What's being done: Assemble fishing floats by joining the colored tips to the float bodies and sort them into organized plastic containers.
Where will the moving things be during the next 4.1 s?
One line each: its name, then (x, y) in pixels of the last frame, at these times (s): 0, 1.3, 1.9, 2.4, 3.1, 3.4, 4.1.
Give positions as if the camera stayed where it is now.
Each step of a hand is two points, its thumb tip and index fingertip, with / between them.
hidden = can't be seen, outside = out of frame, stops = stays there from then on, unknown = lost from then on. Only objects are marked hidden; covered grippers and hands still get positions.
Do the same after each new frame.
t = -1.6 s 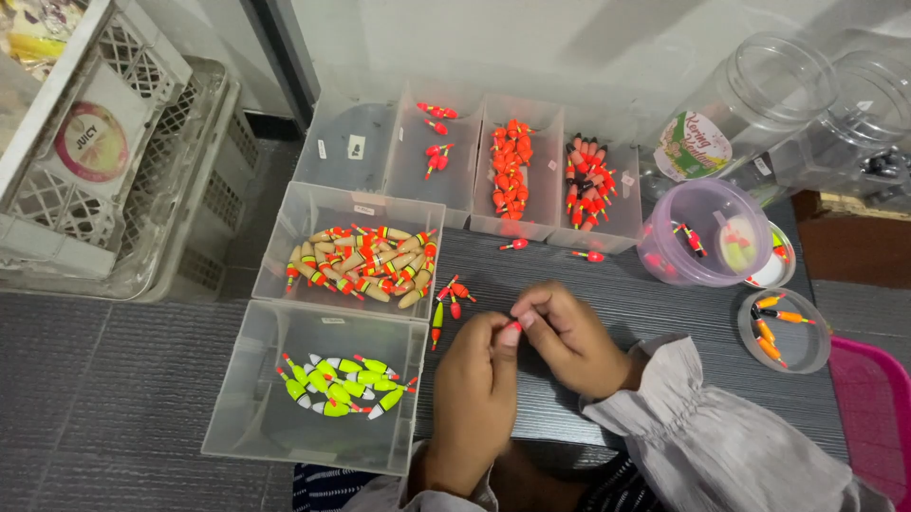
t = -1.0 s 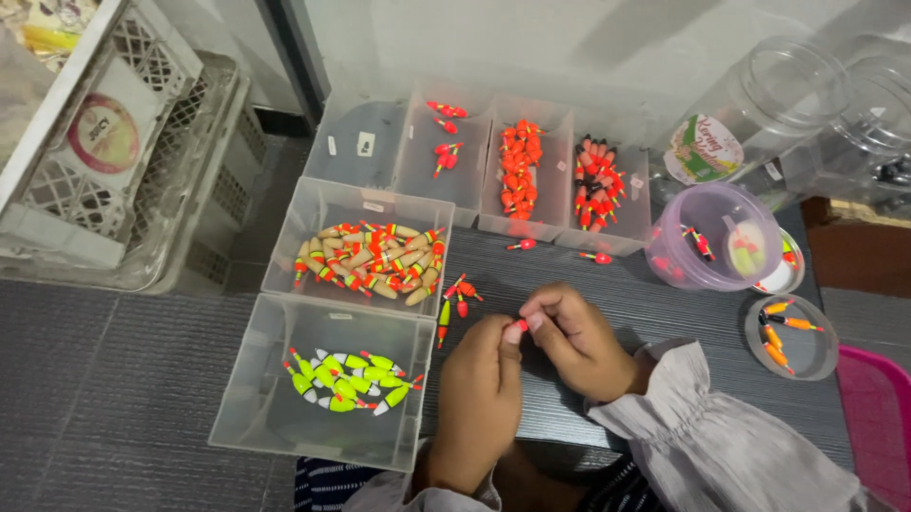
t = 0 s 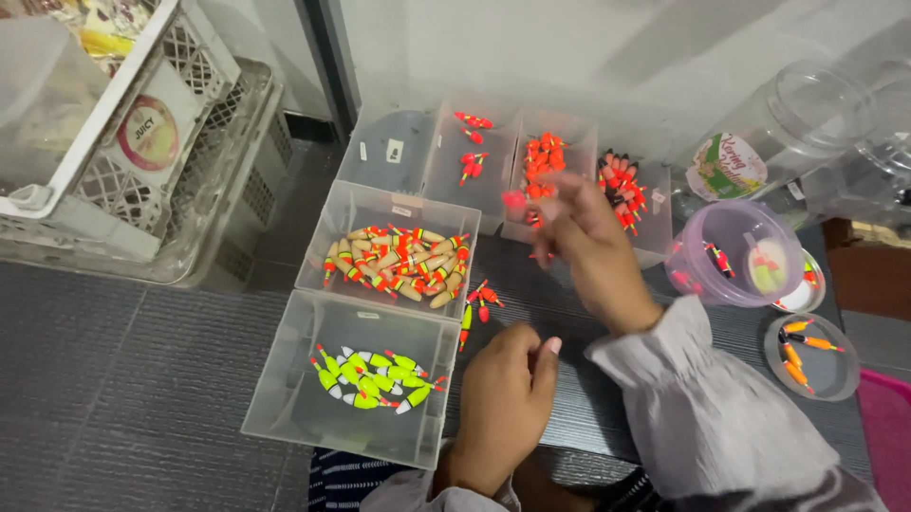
small orange float: (490, 296) (531, 338) (537, 330) (538, 330) (544, 330) (542, 329) (535, 323)
left hand: (555, 345)/(534, 363) (524, 337)/(524, 365) (536, 334)/(534, 353) (546, 334)/(541, 329) (540, 330)/(545, 352) (539, 332)/(541, 334) (544, 332)/(539, 321)
right hand: (547, 205)/(541, 184) (563, 342)/(548, 339) (565, 321)/(557, 332) (561, 321)/(560, 332) (564, 321)/(560, 338) (565, 322)/(559, 332) (553, 312)/(555, 330)

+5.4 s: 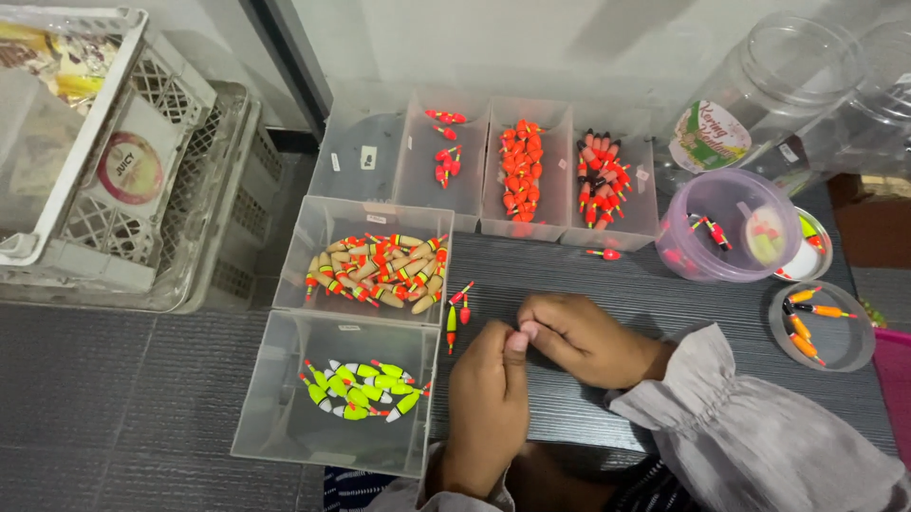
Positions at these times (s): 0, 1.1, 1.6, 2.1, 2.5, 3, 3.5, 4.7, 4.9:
small red float: (521, 333) (514, 329) (522, 332) (523, 328) (502, 204) hidden hidden hidden hidden
small red float: (460, 296) (460, 296) (460, 296) (460, 296) (460, 296) (495, 282) hidden (521, 335) (526, 336)
left hand: (518, 335)/(517, 358) (518, 335)/(512, 327) (511, 334)/(520, 351) (515, 333)/(515, 339) (540, 345)/(523, 362) (526, 342)/(508, 327) (515, 337)/(520, 352) (516, 340)/(516, 336) (520, 341)/(522, 346)
right hand: (527, 328)/(531, 338) (531, 323)/(533, 335) (535, 328)/(536, 336) (522, 318)/(539, 339) (506, 201)/(488, 194) (507, 285)/(508, 280) (532, 336)/(532, 332) (531, 327)/(537, 333) (529, 326)/(542, 333)

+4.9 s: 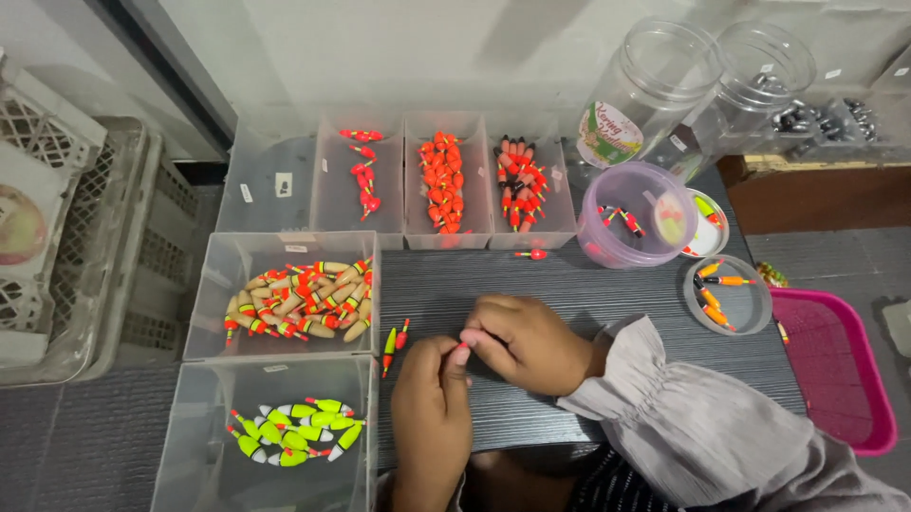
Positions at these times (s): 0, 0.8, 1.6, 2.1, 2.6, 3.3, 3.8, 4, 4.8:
small red float: (401, 337) (402, 337) (485, 348) (491, 360) (477, 356) (472, 355) (486, 350) (483, 327) (368, 213)
left hand: (458, 352)/(462, 356) (519, 399)/(501, 391) (479, 353)/(478, 368) (489, 357)/(488, 373) (475, 361)/(478, 359) (480, 361)/(476, 354) (480, 350)/(484, 353) (486, 353)/(469, 359) (516, 386)/(494, 398)
right hand: (465, 336)/(480, 340) (429, 336)/(408, 317) (498, 355)/(489, 343) (504, 360)/(499, 358) (504, 343)/(503, 352) (505, 341)/(501, 347) (496, 341)/(499, 351) (490, 315)/(491, 333) (402, 347)/(390, 343)

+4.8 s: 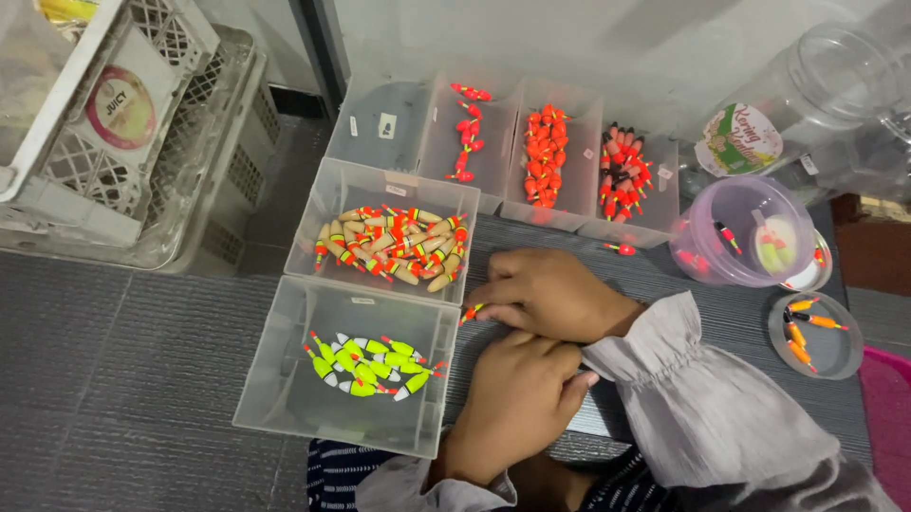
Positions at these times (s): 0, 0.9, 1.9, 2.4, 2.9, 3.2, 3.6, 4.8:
slim yellow float with red tip: (474, 310) (566, 320) (567, 315) (689, 271) (834, 236) (829, 241) (821, 250) (821, 250)
small red float: (623, 250) (623, 250) (623, 250) (623, 250) (647, 255) (619, 257) hidden (614, 272)
left hand: (591, 377)/(565, 384) (556, 333)/(551, 345) (551, 331)/(550, 340) (584, 344)/(569, 320) (670, 284)/(664, 259) (649, 276)/(639, 263) (609, 278)/(611, 256) (621, 262)/(621, 281)
right hand: (482, 313)/(467, 307) (580, 321)/(561, 320) (584, 327)/(569, 313) (713, 291)/(706, 273) (861, 239)/(858, 234) outside (671, 304)/(676, 289) (652, 304)/(650, 283)

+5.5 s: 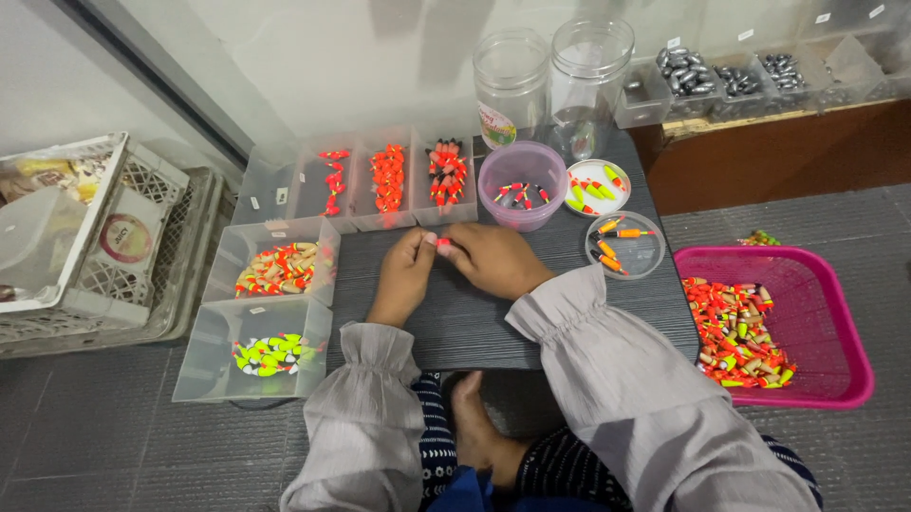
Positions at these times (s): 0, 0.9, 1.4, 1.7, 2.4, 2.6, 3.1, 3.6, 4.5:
small red float: (443, 243) (347, 199) hidden hidden hidden hidden hidden hidden hidden
handful of mixed floats: hidden hidden hidden hidden (762, 315) (769, 310) (776, 314) (812, 230) (372, 286)
left hand: (426, 236)/(438, 249) (353, 209)/(354, 192) (418, 250)/(411, 250) (435, 279)/(430, 278) (427, 274)/(425, 275) (426, 275)/(425, 275) (433, 277)/(429, 273) (408, 266)/(410, 266) (355, 302)/(328, 292)
right hand: (444, 247)/(449, 246) (549, 324)/(558, 306) (702, 370)/(705, 302) (703, 364)/(708, 321) (739, 334)/(745, 312) (749, 326)/(755, 301) (754, 328)/(756, 319) (761, 235)/(802, 212) (334, 258)/(344, 252)

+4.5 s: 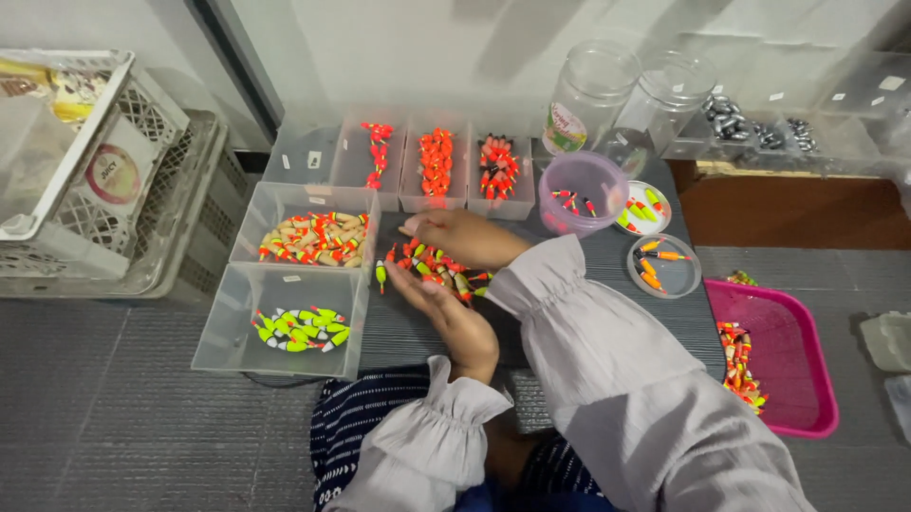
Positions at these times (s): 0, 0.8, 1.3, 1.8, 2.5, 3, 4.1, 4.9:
handful of mixed floats: (434, 266) (432, 246) (423, 242) (423, 243) (421, 249) stops
handful of mixed floats: hidden hidden hidden (724, 334) (783, 341) (849, 258) (410, 231) (443, 250)
left hand: (426, 279)/(387, 266) (521, 314)/(521, 268) (501, 295)/(489, 252) (501, 296)/(487, 255) (484, 285)/(477, 251) (517, 345)/(524, 328) (464, 307)/(469, 270) (487, 329)/(492, 297)
right hand: (406, 231)/(402, 227) (797, 275)/(787, 270) (692, 403)/(688, 354) (696, 361)/(705, 350) (754, 340)/(755, 340) (816, 244)/(794, 268) (396, 240)/(408, 201) (501, 204)/(498, 205)

